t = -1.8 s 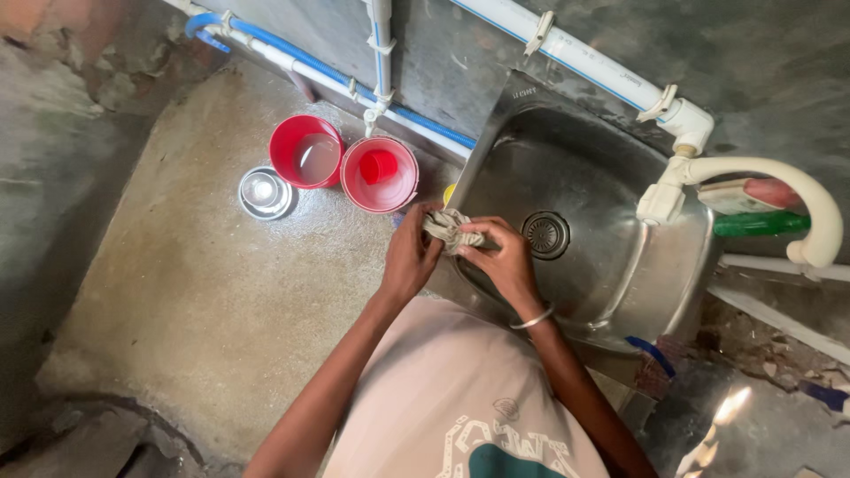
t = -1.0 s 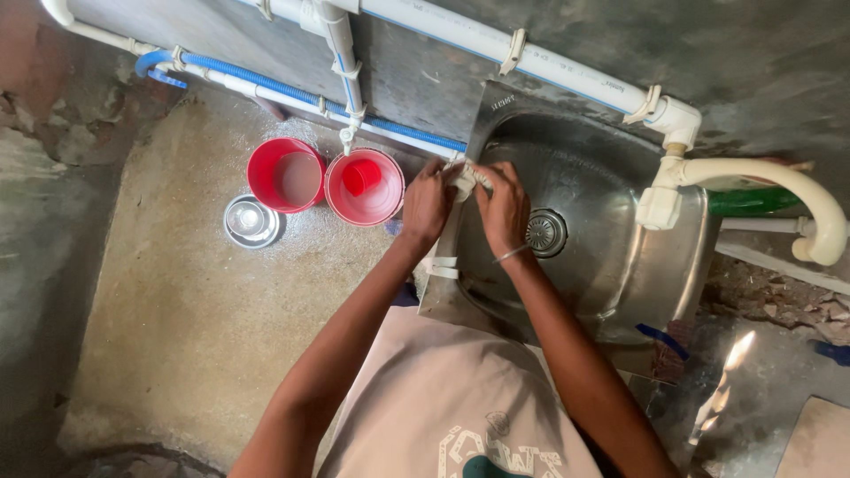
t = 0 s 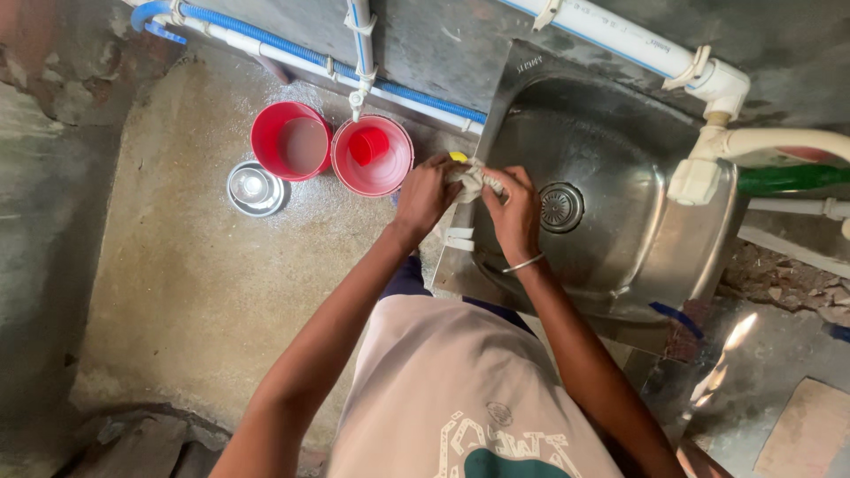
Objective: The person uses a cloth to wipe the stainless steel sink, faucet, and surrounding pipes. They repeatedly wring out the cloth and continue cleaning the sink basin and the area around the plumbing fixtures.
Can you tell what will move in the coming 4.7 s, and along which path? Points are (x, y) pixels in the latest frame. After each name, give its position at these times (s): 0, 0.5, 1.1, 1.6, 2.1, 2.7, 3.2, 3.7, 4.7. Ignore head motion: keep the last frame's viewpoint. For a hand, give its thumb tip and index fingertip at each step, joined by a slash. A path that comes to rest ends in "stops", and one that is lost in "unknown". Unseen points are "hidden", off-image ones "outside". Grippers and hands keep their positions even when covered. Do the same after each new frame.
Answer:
crumpled off-white cloth: (471, 181) (443, 268) (467, 275) (526, 314) (489, 315) (650, 370) (620, 347) (679, 376) (770, 376)
left hand: (459, 187)/(468, 166) (425, 293)/(430, 270) (450, 292)/(453, 269) (507, 320)/(513, 307) (473, 323)/(476, 312) (631, 367)/(635, 357) (606, 344)/(608, 336) (660, 379)/(660, 373) (764, 387)/(766, 371)
right hand: (484, 188)/(485, 169) (450, 281)/(448, 264) (479, 287)/(477, 273) (535, 331)/(537, 318) (501, 330)/(496, 314) (656, 383)/(661, 368) (631, 360)/(631, 345) (684, 388)/(686, 377) (770, 384)/(777, 369)

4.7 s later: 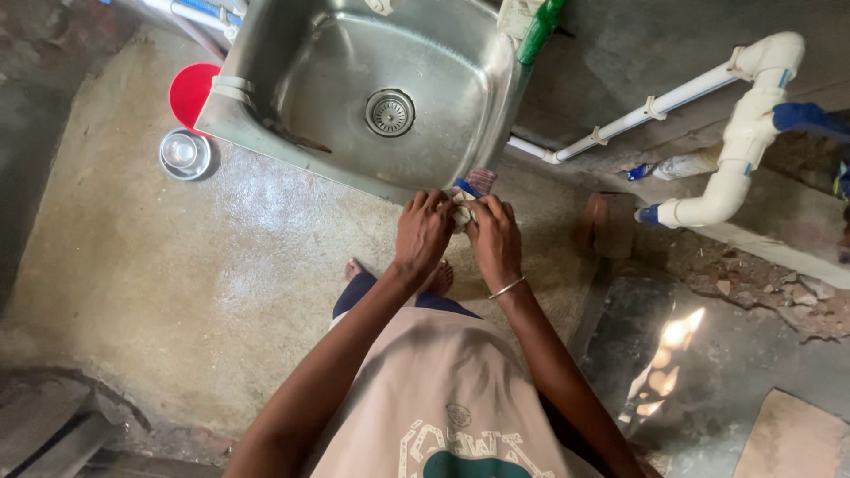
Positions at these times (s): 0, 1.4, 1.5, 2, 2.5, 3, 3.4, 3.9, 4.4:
crumpled off-white cloth: (461, 210) (482, 151) (485, 150) (521, 153) (522, 149) (485, 152) (512, 86) (505, 92) (468, 137)
left hand: (451, 219)/(454, 203) (471, 162)/(477, 145) (477, 147)/(476, 135) (484, 176)/(469, 142) (457, 209)/(436, 146) (472, 168)/(460, 149) (477, 168)/(473, 153) (483, 169)/(473, 158) (475, 173)/(454, 155)
right hand: (470, 225)/(469, 203) (495, 155)/(491, 136) (496, 150)/(493, 138) (534, 134)/(538, 152) (538, 135)/(534, 147) (497, 160)/(499, 142) (524, 90)/(523, 77) (521, 100)/(514, 90) (470, 147)/(472, 142)

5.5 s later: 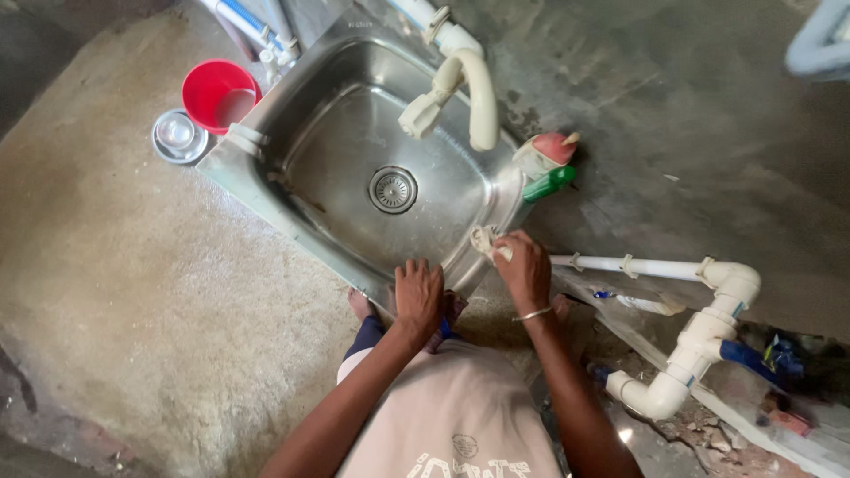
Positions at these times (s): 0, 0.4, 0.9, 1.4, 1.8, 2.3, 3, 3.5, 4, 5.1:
crumpled off-white cloth: (487, 242) (480, 268) (496, 275) (500, 283) (520, 280) (488, 280) (499, 269) (487, 275) (452, 275) outside
left hand: (449, 296)/(435, 275) (479, 273)/(477, 232) (482, 259)/(501, 270) (477, 267)/(500, 284) (456, 263)/(460, 272) (453, 262)/(457, 267) (449, 253)/(454, 246) (475, 278)/(484, 267) (439, 273)/(440, 277) outside
right hand: (493, 258)/(496, 251) (489, 277)/(492, 261) (496, 277)/(501, 259) (492, 295)/(492, 269) (514, 288)/(519, 268) (493, 284)/(488, 270) (489, 287)/(495, 252) (482, 291)/(484, 257) (444, 293)/(447, 254) unknown

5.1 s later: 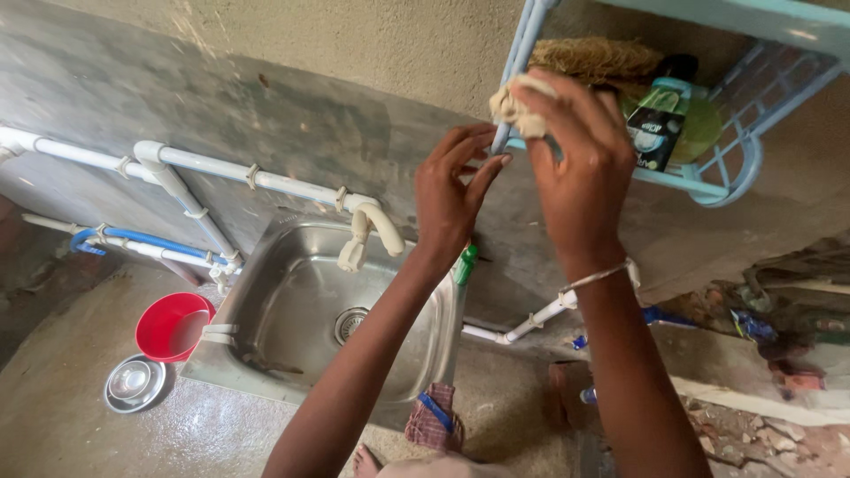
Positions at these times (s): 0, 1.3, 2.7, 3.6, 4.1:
crumpled off-white cloth: (519, 106) (535, 200) (444, 353) (394, 336) (381, 300)
left hand: (506, 159)/(500, 132) (499, 162)/(486, 134) (397, 345)/(410, 341) (400, 335)/(397, 318) (353, 338)/(338, 323)
right hand: (527, 126)/(519, 88) (542, 223)/(544, 198) (450, 334)/(436, 340) (416, 344)/(404, 342) (404, 303)/(377, 285)

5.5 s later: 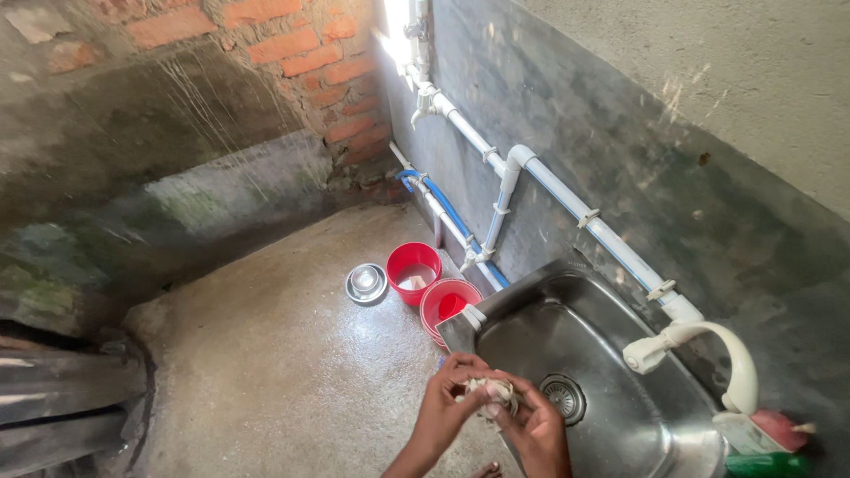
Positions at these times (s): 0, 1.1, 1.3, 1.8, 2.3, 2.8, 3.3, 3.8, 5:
crumpled off-white cloth: (493, 394) (592, 375) (570, 397) (548, 388) (522, 373) (508, 382) (493, 384) (448, 472) outside
left hand: (491, 392)/(497, 380) (584, 362)/(594, 354) (562, 358)/(576, 352) (536, 333)/(545, 339) (513, 363)/(521, 368) (496, 368)/(495, 386) (487, 353)/(490, 365) (444, 457)/(466, 476) outside
right hand: (493, 409)/(497, 374) (599, 393)/(597, 372) (576, 411)/(584, 394) (551, 407)/(573, 391) (519, 390)/(544, 364) (514, 383)/(530, 370) (503, 398)/(517, 376) outside/(459, 466) outside

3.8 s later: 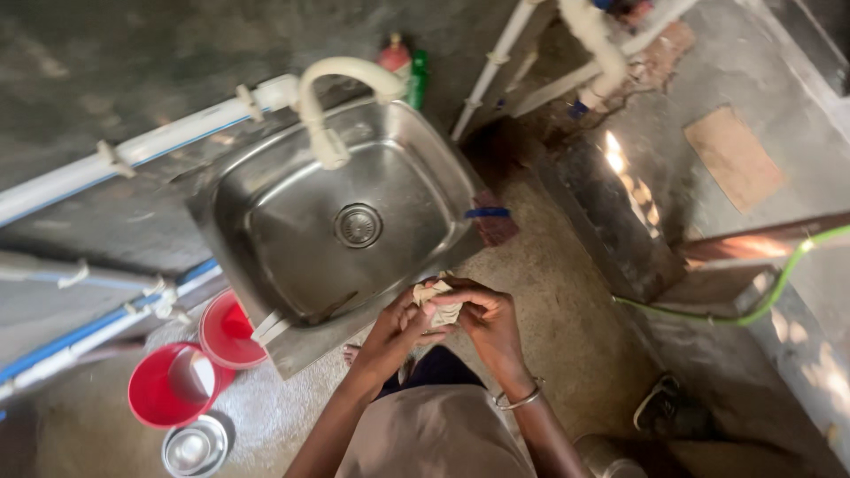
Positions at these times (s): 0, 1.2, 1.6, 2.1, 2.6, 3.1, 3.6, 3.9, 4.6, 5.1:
crumpled off-white cloth: (438, 303) outside outside outside outside outside outside outside outside outside
left hand: (428, 308)/(438, 285) outside outside outside outside outside outside outside outside outside
right hand: (456, 312)/(432, 292) outside outside outside outside outside outside outside outside outside

